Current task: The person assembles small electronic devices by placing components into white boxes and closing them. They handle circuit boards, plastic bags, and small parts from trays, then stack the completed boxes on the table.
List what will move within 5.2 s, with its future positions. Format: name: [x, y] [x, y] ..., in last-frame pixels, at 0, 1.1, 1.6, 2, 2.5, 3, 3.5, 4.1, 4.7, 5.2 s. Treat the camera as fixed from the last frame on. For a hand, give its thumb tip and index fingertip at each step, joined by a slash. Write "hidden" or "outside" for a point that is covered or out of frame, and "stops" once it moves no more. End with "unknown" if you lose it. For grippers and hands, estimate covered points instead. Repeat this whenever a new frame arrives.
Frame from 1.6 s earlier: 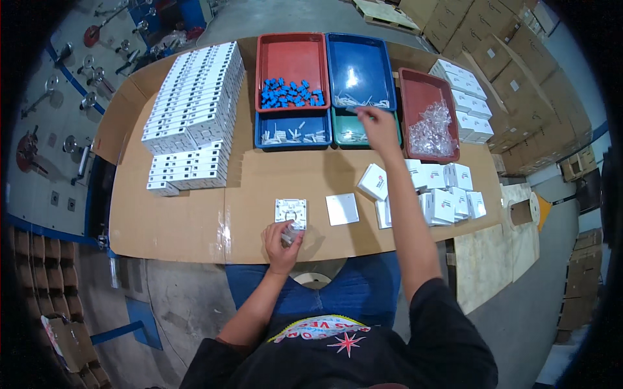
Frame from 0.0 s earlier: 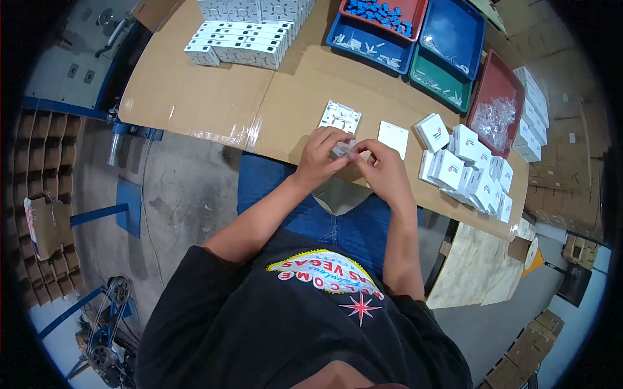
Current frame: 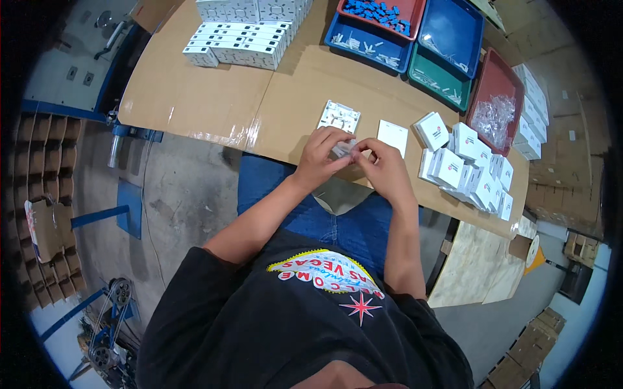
small clear plastic bag: [343, 150] [374, 146] [378, 148] [381, 149] [378, 149] [375, 151] [374, 152] [371, 150] [349, 169] [342, 128]
left hand: [352, 159]/[350, 137] [365, 141]/[363, 134] [368, 144]/[368, 135] [370, 146]/[371, 140] [368, 141]/[367, 136] [369, 148]/[368, 141] [368, 146]/[365, 141] [365, 139]/[370, 139] [348, 158]/[353, 157] [332, 130]/[334, 121]
right hand: [356, 154]/[359, 149] [384, 152]/[383, 143] [388, 154]/[388, 150] [389, 157]/[389, 156] [383, 157]/[386, 148] [379, 156]/[381, 153] [377, 155]/[379, 150] [379, 148]/[379, 147] [356, 167]/[358, 164] [350, 134]/[350, 130]

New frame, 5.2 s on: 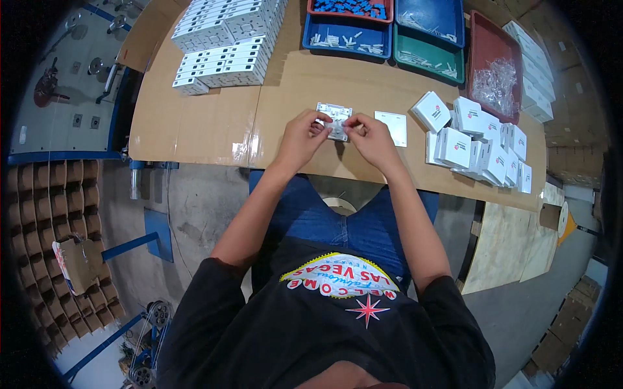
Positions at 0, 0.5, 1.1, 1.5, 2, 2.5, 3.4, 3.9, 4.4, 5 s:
left hand: [328, 132]/[328, 122] [324, 125]/[327, 117] [326, 136]/[323, 125] [330, 146]/[321, 126] [332, 152]/[322, 127] [335, 150]/[322, 129] [330, 147]/[318, 108] stops
right hand: [347, 132]/[346, 128] [344, 128]/[342, 125] [340, 135]/[343, 134] [343, 137]/[345, 134] [345, 137]/[344, 129] [343, 135]/[343, 130] [354, 120]/[355, 114] [362, 9]/[360, 7] [358, 6]/outside [364, 52]/[360, 31]

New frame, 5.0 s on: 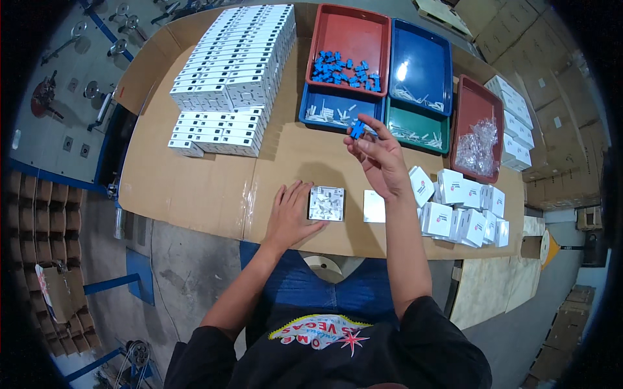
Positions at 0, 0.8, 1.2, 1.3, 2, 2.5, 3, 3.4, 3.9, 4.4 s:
small clear plastic bag: [326, 204] [326, 204] [326, 204] [326, 204] [326, 204] [326, 204] [324, 201] [303, 200] [332, 211] [345, 226]
white plastic box base: [326, 203] [322, 204] [321, 204] [321, 204] [319, 204] [319, 204] [324, 202] [302, 202] [332, 214] [345, 226]
white box lid with logo: [375, 206] [375, 206] [375, 206] [375, 206] [375, 206] [375, 206] [377, 204] [373, 204] [381, 206] [389, 211]
small blue connector: [357, 129] [318, 190] [317, 191] [317, 191] [317, 191] [316, 191] [310, 189] [283, 195] [314, 199] [331, 208]
left hand: [325, 222]/[310, 184] [325, 222]/[310, 184] [325, 222]/[310, 186] [325, 222]/[310, 187] [326, 222]/[310, 186] [325, 223]/[310, 185] [320, 218]/[305, 182] [296, 206]/[296, 191] [315, 207]/[329, 191] [321, 209]/[344, 197]
right hand: [361, 142]/[358, 116] [321, 198]/[321, 183] unknown

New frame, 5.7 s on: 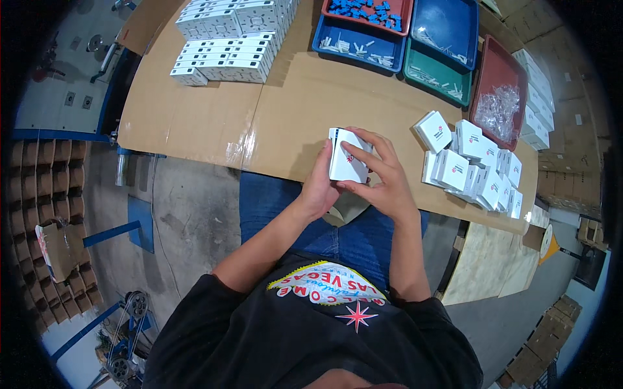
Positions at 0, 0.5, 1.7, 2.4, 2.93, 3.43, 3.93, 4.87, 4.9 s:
white plastic box base: [336, 153] [337, 152] [338, 153] [345, 152] [329, 139] [317, 155] [324, 156] [336, 164] [336, 164]
white box lid with logo: [350, 157] [350, 157] [352, 158] [351, 155] [334, 159] [324, 167] [330, 167] [357, 156] [357, 156]
left hand: [323, 139]/[354, 139] [326, 140]/[355, 141] [328, 142]/[355, 144] [343, 157]/[347, 144] [315, 168]/[322, 147] [307, 176]/[313, 145] [301, 177]/[317, 156] [301, 163]/[333, 154] [304, 164]/[334, 154]
right hand: [343, 187]/[344, 145] [345, 186]/[344, 146] [347, 186]/[346, 147] [347, 177]/[357, 137] [345, 184]/[353, 170] [340, 188]/[356, 176] [328, 183]/[357, 154] [342, 179]/[362, 146] [342, 178]/[363, 146]

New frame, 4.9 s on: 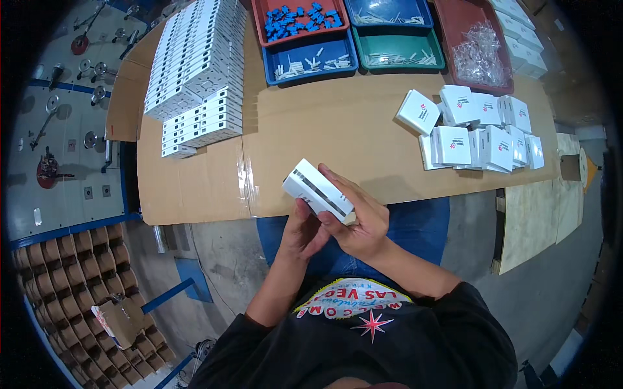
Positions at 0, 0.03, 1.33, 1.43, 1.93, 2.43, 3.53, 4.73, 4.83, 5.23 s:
white plastic box base: [315, 195] [315, 196] [327, 198] [328, 197] [321, 184] [324, 180] [327, 186] [307, 161] [306, 161] [324, 171]
white box lid with logo: [325, 186] [325, 186] [331, 210] [331, 210] [325, 191] [329, 200] [330, 207] [316, 183] [314, 184] [330, 194]
left hand: [288, 204]/[317, 182] [290, 204]/[318, 182] [332, 221]/[327, 190] [331, 218]/[326, 186] [298, 178]/[318, 160] [294, 193]/[323, 159] [298, 207]/[329, 168] [299, 185]/[315, 174] [298, 184]/[314, 173] [321, 197]/[321, 177]
right hand: [317, 213]/[328, 173] [318, 212]/[329, 173] [338, 210]/[343, 174] [338, 210]/[345, 168] [331, 222]/[329, 156] [337, 218]/[334, 170] [336, 222]/[334, 179] [335, 187]/[333, 191] [334, 187]/[331, 191] [343, 180]/[343, 153]

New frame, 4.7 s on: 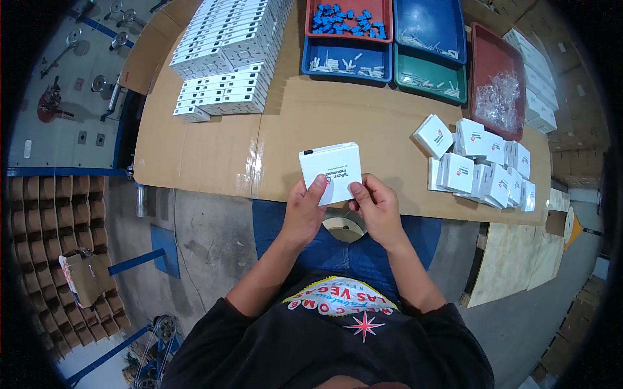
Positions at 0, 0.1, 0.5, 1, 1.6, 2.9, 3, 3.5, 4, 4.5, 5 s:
white plastic box base: [329, 153] [328, 153] [344, 166] [350, 160] [350, 160] [356, 186] [356, 189] [356, 195] [358, 202] [343, 180] [351, 151]
white box lid with logo: [332, 176] [330, 176] [345, 189] [350, 182] [350, 182] [356, 198] [356, 200] [357, 207] [358, 211] [342, 200] [349, 176]
left hand: [318, 173]/[332, 167] [317, 173]/[332, 167] [336, 190]/[338, 172] [333, 174]/[342, 166] [334, 174]/[342, 165] [335, 200]/[339, 177] [336, 205]/[340, 180] [337, 212]/[337, 186] [340, 213]/[341, 191] [320, 190]/[327, 170] [339, 179]/[332, 152]
right hand: [350, 184]/[345, 188] [349, 184]/[343, 187] [362, 178]/[366, 154] [366, 167]/[367, 154] [367, 167]/[367, 157] [371, 200]/[379, 175] [372, 203]/[380, 178] [366, 211]/[378, 179] [368, 213]/[375, 189] [357, 202]/[364, 172] [361, 178]/[359, 164]

